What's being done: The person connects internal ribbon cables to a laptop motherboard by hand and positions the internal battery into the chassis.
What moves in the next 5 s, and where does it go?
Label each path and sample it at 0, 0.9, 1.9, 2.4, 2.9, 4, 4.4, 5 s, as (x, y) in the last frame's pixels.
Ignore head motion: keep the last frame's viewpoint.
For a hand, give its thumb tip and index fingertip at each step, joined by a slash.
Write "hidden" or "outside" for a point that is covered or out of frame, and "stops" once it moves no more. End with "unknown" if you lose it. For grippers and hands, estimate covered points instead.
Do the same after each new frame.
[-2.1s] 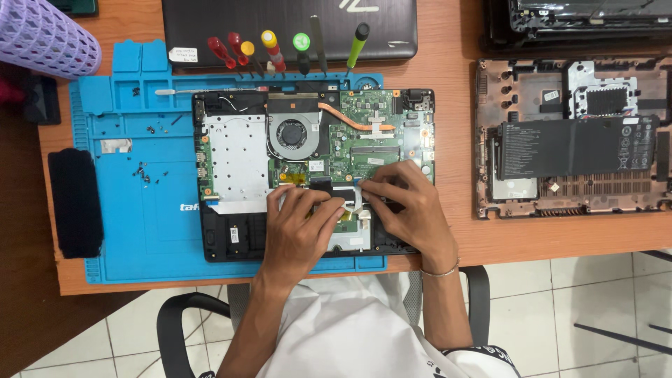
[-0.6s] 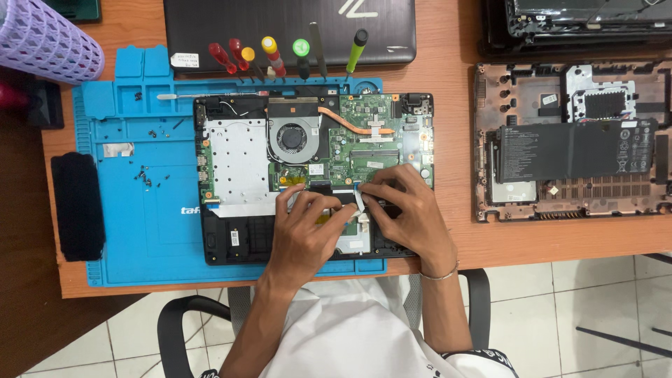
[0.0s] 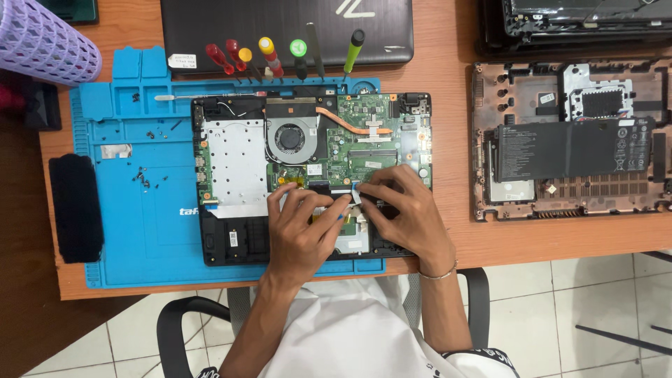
left hand: (341, 216)/(347, 199) (343, 219)/(348, 203) (341, 216)/(345, 204) (344, 214)/(346, 203) (343, 214)/(346, 204) (346, 213)/(353, 193) (346, 204)/(353, 190) (342, 197)/(355, 188)

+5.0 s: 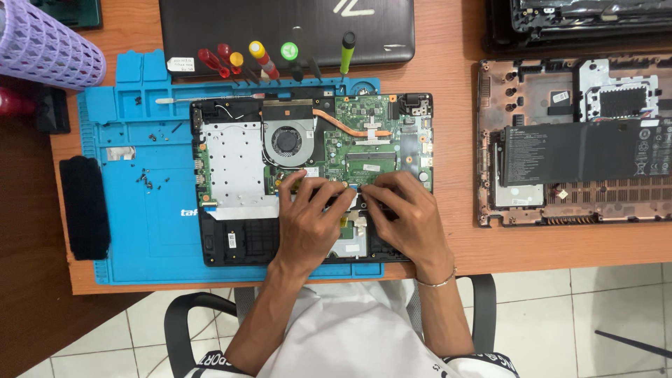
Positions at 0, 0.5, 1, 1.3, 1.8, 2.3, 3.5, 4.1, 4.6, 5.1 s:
short white ribbon cable with blue ends: (354, 200) (354, 198) (354, 199) (354, 199) (353, 201) (352, 202) (352, 202) (351, 206) (350, 207) (337, 219)
left hand: (340, 199)/(352, 190) (343, 200)/(351, 187) (343, 204)/(349, 193) (344, 203)/(351, 190) (345, 199)/(347, 189) (345, 201)/(345, 193) (347, 198)/(345, 191) (337, 205)/(337, 195) (317, 230)/(319, 216) (322, 236)/(321, 219)
right hand: (368, 197)/(367, 187) (367, 199)/(363, 189) (365, 199)/(360, 189) (366, 199)/(361, 189) (362, 200)/(361, 190) (362, 197)/(363, 188) (361, 196)/(360, 186) (365, 203)/(355, 191) (358, 207)/(354, 193) (346, 230)/(340, 217)

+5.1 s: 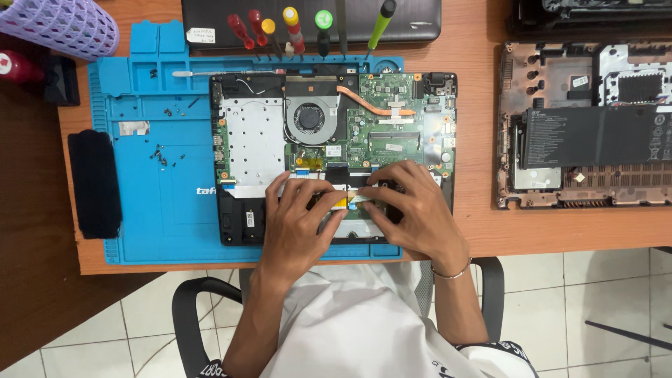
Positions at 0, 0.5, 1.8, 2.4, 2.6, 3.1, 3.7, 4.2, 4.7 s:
left hand: (343, 213)/(344, 196) (342, 215)/(343, 207) (342, 194)/(345, 183) (345, 204)/(347, 195) (339, 203)/(341, 198) (336, 213)/(348, 210) (338, 212)/(351, 204) (339, 212)/(343, 204) (346, 207)/(342, 201)

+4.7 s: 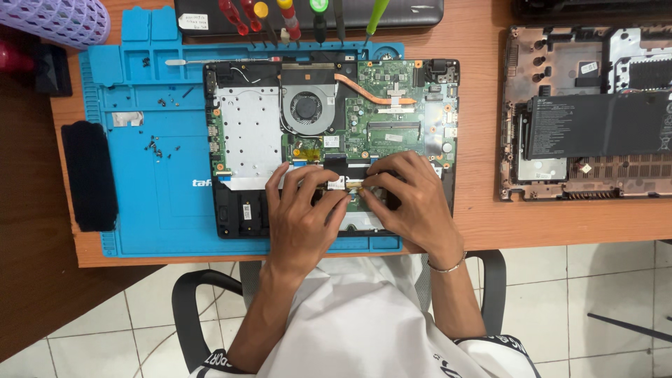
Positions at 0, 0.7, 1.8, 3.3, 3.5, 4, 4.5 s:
left hand: (346, 201)/(342, 196) (344, 204)/(343, 197) (347, 200)/(344, 196) (330, 206)/(342, 197) (331, 209)/(343, 200) (337, 210)/(351, 202) (337, 209)/(348, 204)

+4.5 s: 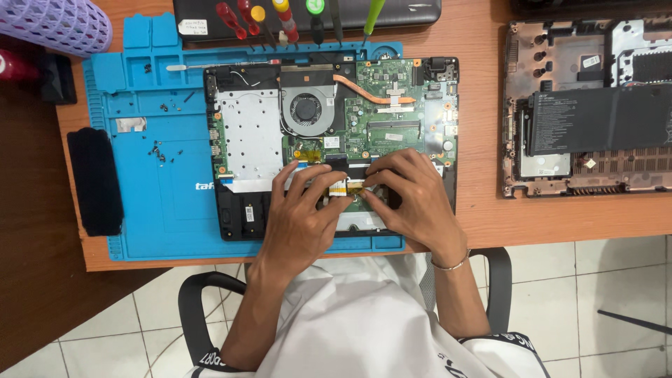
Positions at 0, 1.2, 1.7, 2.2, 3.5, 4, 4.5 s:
left hand: (339, 208)/(349, 203) (344, 201)/(348, 192) (350, 200)/(345, 191) stops

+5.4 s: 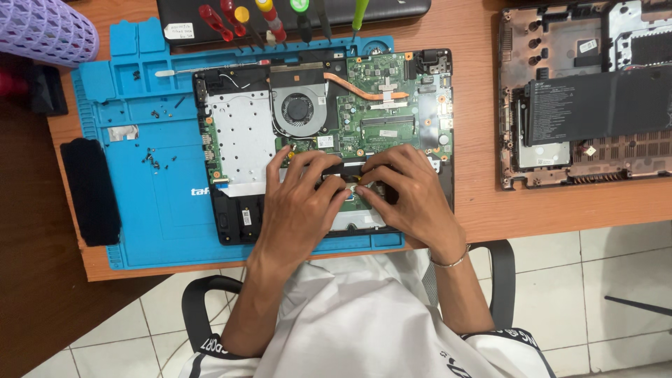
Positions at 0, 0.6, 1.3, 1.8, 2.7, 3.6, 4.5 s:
left hand: (348, 197)/(338, 188) (341, 198)/(341, 191) (330, 204)/(345, 193) (333, 211)/(349, 202) (336, 214)/(349, 200) (348, 202)/(343, 195) (346, 199)/(347, 190)

